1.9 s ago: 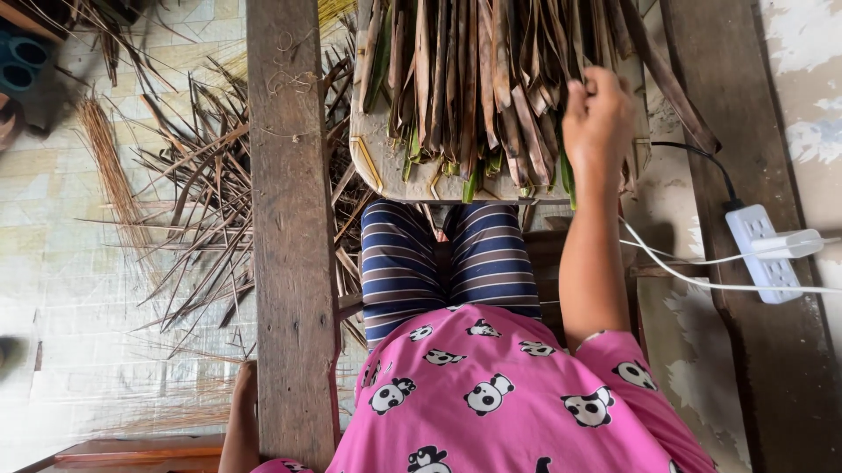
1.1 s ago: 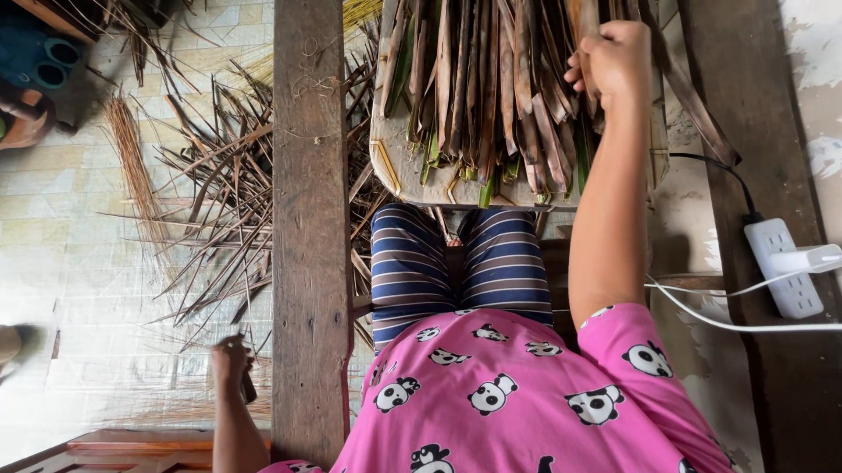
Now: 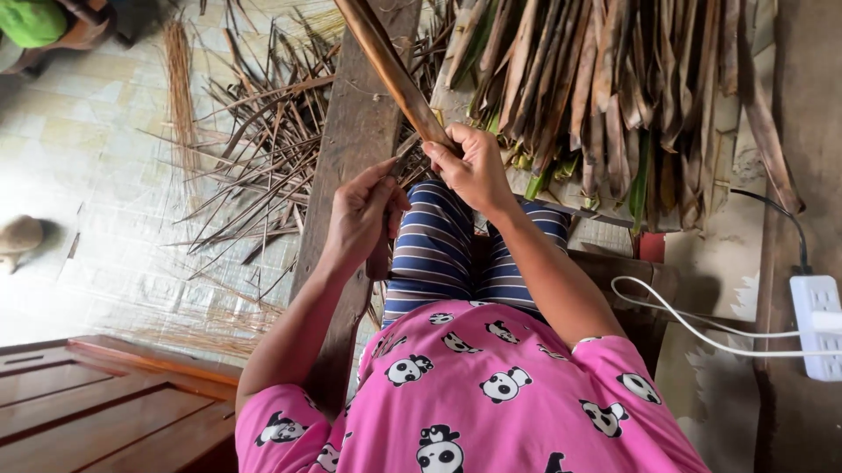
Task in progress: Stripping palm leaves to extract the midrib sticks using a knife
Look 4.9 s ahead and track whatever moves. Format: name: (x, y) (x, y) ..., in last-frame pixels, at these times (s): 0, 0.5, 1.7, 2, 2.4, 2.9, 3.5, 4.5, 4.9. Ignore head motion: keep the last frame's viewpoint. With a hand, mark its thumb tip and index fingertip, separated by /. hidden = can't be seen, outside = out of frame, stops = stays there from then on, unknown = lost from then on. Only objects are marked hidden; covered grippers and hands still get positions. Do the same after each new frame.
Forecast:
small knife with dark handle: (384, 217) (382, 229) (272, 155) (239, 134) (183, 102) (172, 94) (209, 121) (386, 228) (382, 255)
dried palm leaf: (388, 63) (371, 68) (321, 137) (356, 159) (374, 167) (367, 167) (396, 182) (322, 174) (344, 208)
left hand: (390, 182)/(403, 161) (391, 185)/(405, 166) (271, 114)/(274, 108) (245, 92)/(241, 95) (191, 65)/(185, 64) (184, 62)/(180, 60) (204, 62)/(205, 74) (408, 192)/(405, 218) (405, 225)/(405, 254)
right hand: (424, 145)/(436, 167) (422, 151)/(438, 166) (473, 243)/(486, 250) (530, 276)/(543, 281) (600, 318)/(594, 313) (582, 319)/(591, 333) (548, 313)/(534, 298) (435, 198)/(431, 215) (528, 120)/(510, 128)

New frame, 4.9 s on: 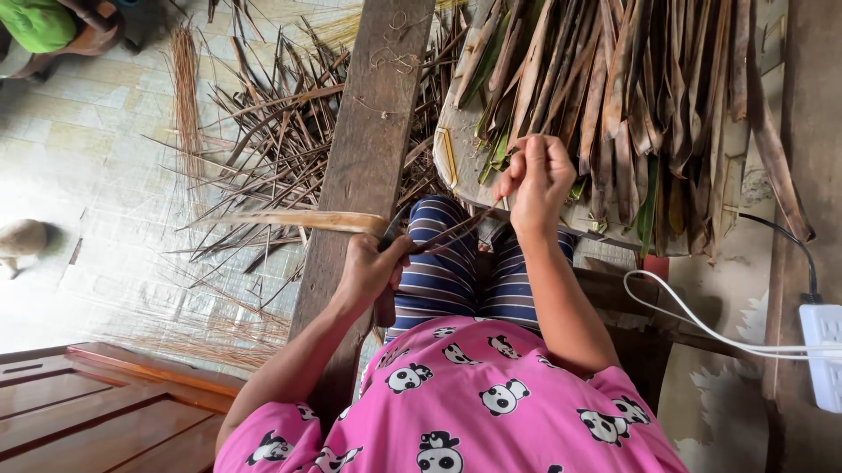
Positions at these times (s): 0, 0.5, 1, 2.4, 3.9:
small knife with dark handle: (387, 269) (223, 215) (259, 119) (383, 236) (176, 122)
dried palm leaf: (349, 222) (242, 195) (260, 101) hidden hidden
thin palm midrib stick: hidden hidden (463, 109) (368, 153) (442, 203)
left hand: (410, 239)/(409, 269) (244, 186)/(242, 199) (299, 110)/(292, 96) (400, 194)/(402, 186) (161, 71)/(160, 65)
right hand: (536, 137)/(518, 144) (569, 162)/(551, 150) (510, 220)/(500, 195) (433, 205)/(430, 213) (580, 324)/(568, 322)

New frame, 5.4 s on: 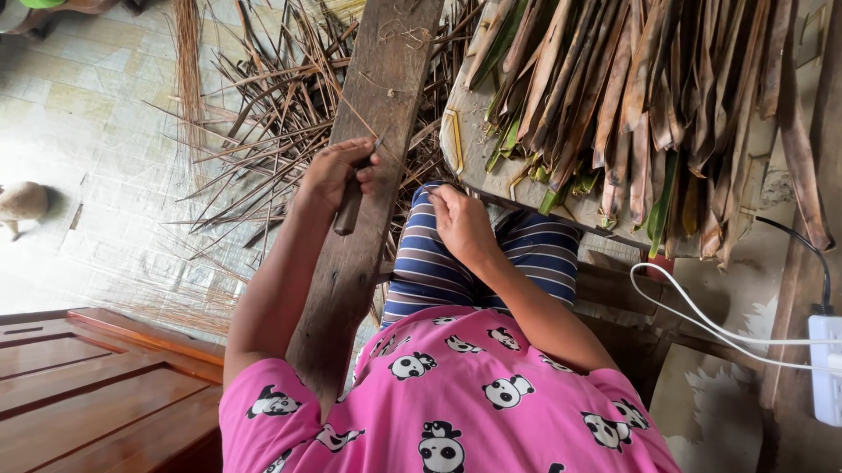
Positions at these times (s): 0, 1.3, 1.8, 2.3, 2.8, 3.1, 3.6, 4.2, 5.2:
small knife with dark handle: (354, 191) (224, 102) (379, 207) (385, 204) (358, 161) (345, 156) (290, 126) (238, 87) (331, 156)
thin palm midrib stick: (355, 114) (424, 140) (378, 113) (375, 117) (383, 113) (395, 142) (395, 154) (428, 176) (434, 186)
left hand: (371, 145)/(374, 141) (227, 53)/(226, 46) (392, 165)/(396, 157) (402, 158)/(405, 154) (374, 118)/(377, 116) (364, 106)/(367, 104) (303, 73)/(313, 69) (241, 37)/(245, 27) (346, 113)/(358, 109)
right hand: (433, 200)/(432, 203) (608, 324)/(596, 320) (467, 206)/(464, 207) (451, 194)/(446, 196) (489, 230)/(480, 233) (505, 250)/(496, 247) (548, 305)/(538, 298) (607, 341)/(594, 342) (589, 337)/(574, 337)

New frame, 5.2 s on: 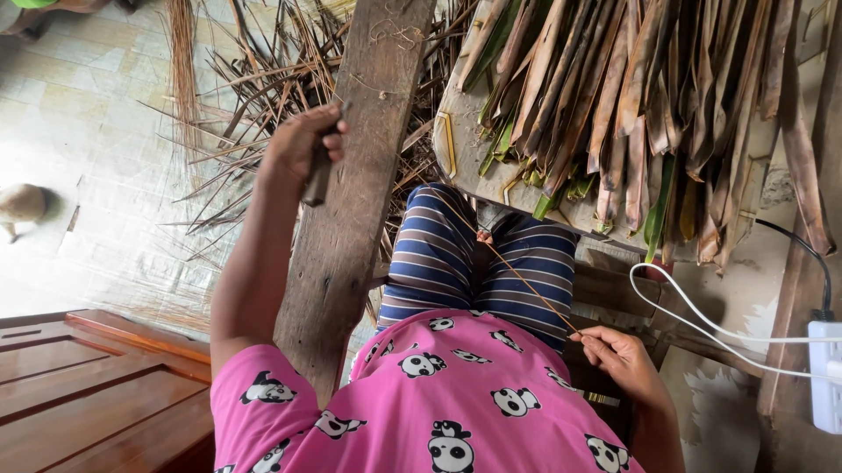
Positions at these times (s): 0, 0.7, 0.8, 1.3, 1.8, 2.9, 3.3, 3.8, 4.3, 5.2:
small knife with dark handle: (322, 158) (211, 90) (213, 112) (284, 143) (378, 184) (299, 144) (243, 128) (373, 153) (308, 143) (310, 161)
thin palm midrib stick: (428, 187) (433, 190) (514, 213) (590, 94) (607, 116) (565, 142) (575, 149) (581, 151) (584, 153) (586, 110)
left hand: (337, 113)/(349, 109) (213, 40)/(215, 29) (216, 65)/(210, 46) (284, 140)/(289, 133) (378, 141)/(390, 127) (290, 97)/(295, 70) (212, 78)/(220, 68) (377, 100)/(386, 89) (303, 91)/(319, 95) (312, 177)/(327, 165)
right hand: (586, 338)/(570, 338) (610, 361)/(595, 366) (605, 352)/(591, 356) (527, 215)/(518, 212) (435, 125)/(430, 122) (415, 115)/(415, 122) (450, 109)/(457, 121) (428, 100)/(426, 100) (449, 105)/(450, 108) (447, 123)/(451, 127)

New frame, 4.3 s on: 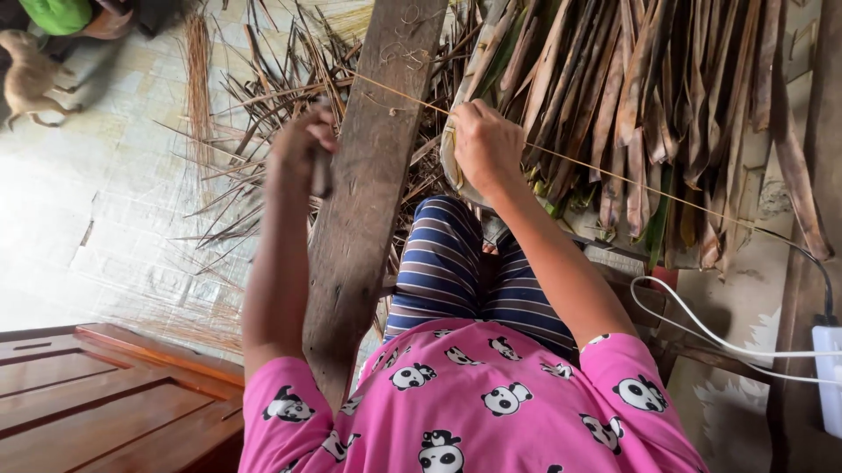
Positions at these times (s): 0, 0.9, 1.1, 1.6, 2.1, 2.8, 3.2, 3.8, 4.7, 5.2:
small knife with dark handle: (322, 158) (322, 176) (302, 155) (317, 202) (205, 349) (237, 347) (233, 322) (340, 229) (399, 220) (397, 220)
thin palm midrib stick: (585, 166) (587, 125) (571, 103) (395, 131) hidden hidden hidden hidden hidden hidden
dried palm leaf: hidden hidden hidden hidden (747, 94) (742, 95) (747, 90) (750, 110) (372, 110) (373, 95)
left hand: (320, 109)/(334, 113) (324, 191)/(338, 179) (313, 170)/(306, 140) (345, 194)/(341, 186) (201, 339)/(180, 337) (248, 313)/(241, 329) (238, 284)/(240, 296) (354, 187)/(363, 182) (416, 177)/(411, 180) (397, 181)/(410, 179)
right hand: (456, 121)/(458, 124) (455, 138)/(459, 142) (458, 141)/(458, 145) (418, 155)/(408, 140) (748, 152)/(739, 138) (706, 151)/(692, 151) (757, 152)/(752, 142) (736, 207)/(737, 207) (450, 221)/(432, 208) (447, 190)/(453, 198)

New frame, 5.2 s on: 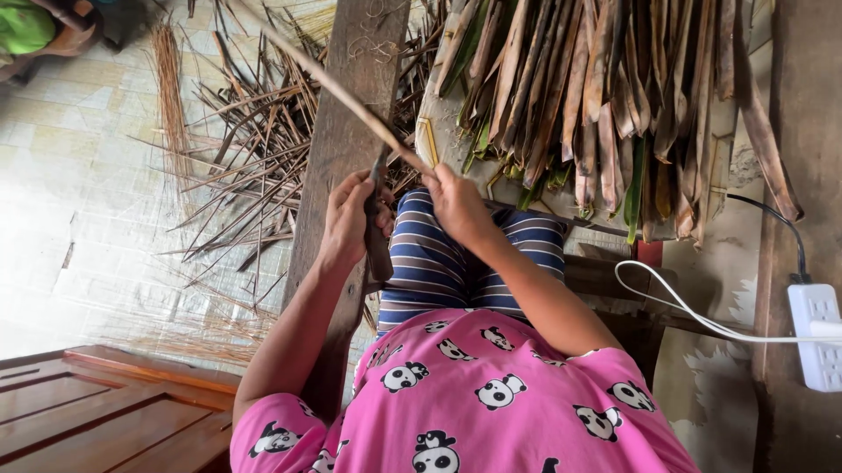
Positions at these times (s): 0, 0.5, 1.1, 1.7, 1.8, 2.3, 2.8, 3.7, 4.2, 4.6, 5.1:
small knife with dark handle: (375, 217) (386, 230) (383, 243) (291, 169) (265, 160) (176, 119) (85, 111) (379, 233) (381, 233) (356, 237) (346, 251)
dried palm leaf: (339, 92) (370, 83) (317, 107) (318, 134) (310, 138) (347, 170) (380, 201) (343, 150) (333, 164) (327, 192) (330, 218)
thin palm midrib stick: hidden hidden hidden hidden hidden hidden hidden hidden hidden (593, 67) (717, 49)
left hand: (371, 178)/(384, 175) (395, 197)/(406, 182) (399, 191)/(403, 181) (292, 125)/(296, 119) (269, 116)/(272, 108) (178, 82)/(174, 81) (62, 77)/(61, 65) (409, 201)/(391, 188) (395, 202)/(379, 194) (371, 208)/(357, 202) (357, 223)/(354, 231)
right hand: (423, 183)/(430, 191) (425, 171)/(419, 183) (409, 198)/(419, 204) (449, 247)/(458, 251) (472, 257)/(477, 261) (578, 311)/(583, 331) (619, 321)/(623, 348) (416, 233)/(413, 239) (420, 202)/(416, 216) (475, 168)/(457, 177) (627, 119)/(602, 122)

